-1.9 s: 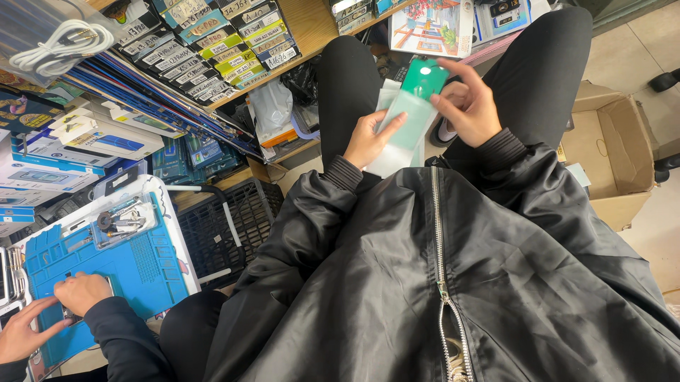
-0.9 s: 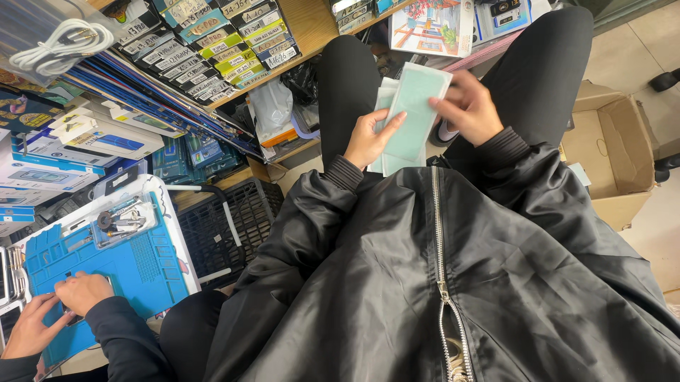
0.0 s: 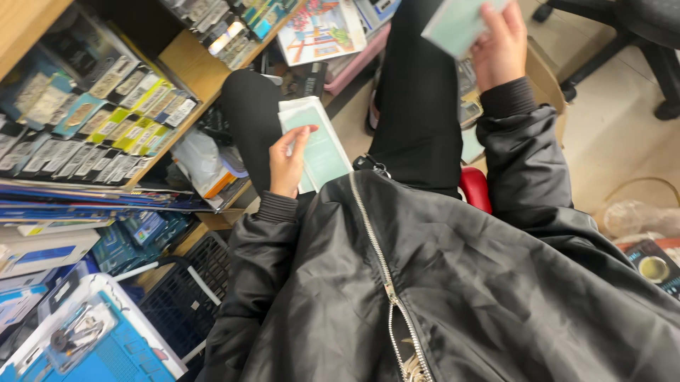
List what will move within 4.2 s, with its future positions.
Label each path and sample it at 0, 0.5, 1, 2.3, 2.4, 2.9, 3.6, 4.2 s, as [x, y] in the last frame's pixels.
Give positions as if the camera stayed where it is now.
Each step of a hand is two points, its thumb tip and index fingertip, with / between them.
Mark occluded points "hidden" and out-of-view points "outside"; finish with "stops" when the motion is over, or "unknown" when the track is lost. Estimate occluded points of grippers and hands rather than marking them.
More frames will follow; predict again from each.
green glass screen protector: [465, 17] [516, 99] hidden hidden hidden hidden hidden hidden
translucent white protective sleeve: [465, 17] [516, 98] [474, 131] hidden hidden hidden hidden hidden
green glass screen protector: [316, 149] [312, 148] [312, 144] [307, 124] [306, 125] [312, 129] [317, 133] [318, 133]
translucent white protective sleeve: [316, 149] [312, 148] [312, 144] [307, 124] [306, 125] [313, 129] [317, 133] [318, 134]
left hand: [306, 128]/[317, 130] [302, 125]/[311, 124] [303, 128]/[307, 114] [300, 124]/[290, 111] [302, 127]/[307, 131] [305, 131]/[308, 139] [313, 138]/[309, 152] [317, 142]/[311, 152]
right hand: [481, 8]/[486, 4] [509, 105]/[524, 97] [490, 72]/[493, 69] [318, 85]/[318, 78] [321, 87]/[321, 80] [322, 86]/[315, 85] [321, 98]/[326, 104] [320, 100]/[326, 103]

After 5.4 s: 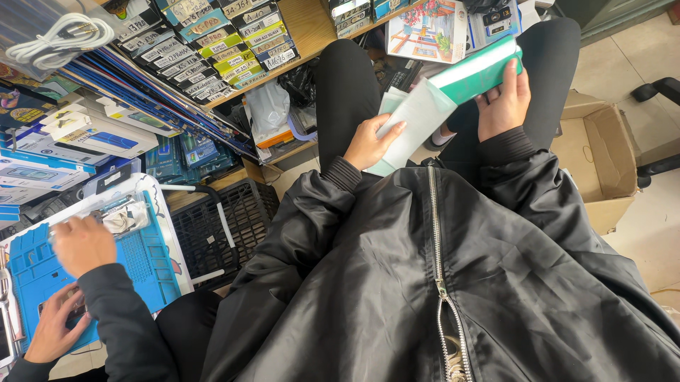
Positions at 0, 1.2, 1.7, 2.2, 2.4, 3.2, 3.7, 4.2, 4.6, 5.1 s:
green glass screen protector: [475, 73] [428, 100] [421, 97] [418, 90] [426, 98] [413, 84] [427, 91] [420, 92] [413, 84] [417, 89]
translucent white protective sleeve: [413, 123] [401, 115] [397, 113] [394, 106] [400, 111] [389, 100] [399, 104] [395, 104] stops
left hand: [404, 123]/[390, 137] [400, 119]/[394, 134] [396, 113]/[386, 132] [388, 108]/[397, 113] [395, 112]/[393, 130] [387, 103]/[393, 112] [396, 104]/[402, 119] [387, 107]/[392, 121] [380, 104]/[388, 116] [381, 106]/[386, 116]
right hand: [512, 64]/[503, 60] [452, 80]/[460, 63] [409, 111]/[409, 86] [402, 123]/[395, 102] [419, 100]/[421, 74] [395, 136]/[387, 119] [413, 110]/[414, 85] [412, 115]/[410, 88] [405, 125]/[400, 108] [433, 95]/[438, 63]

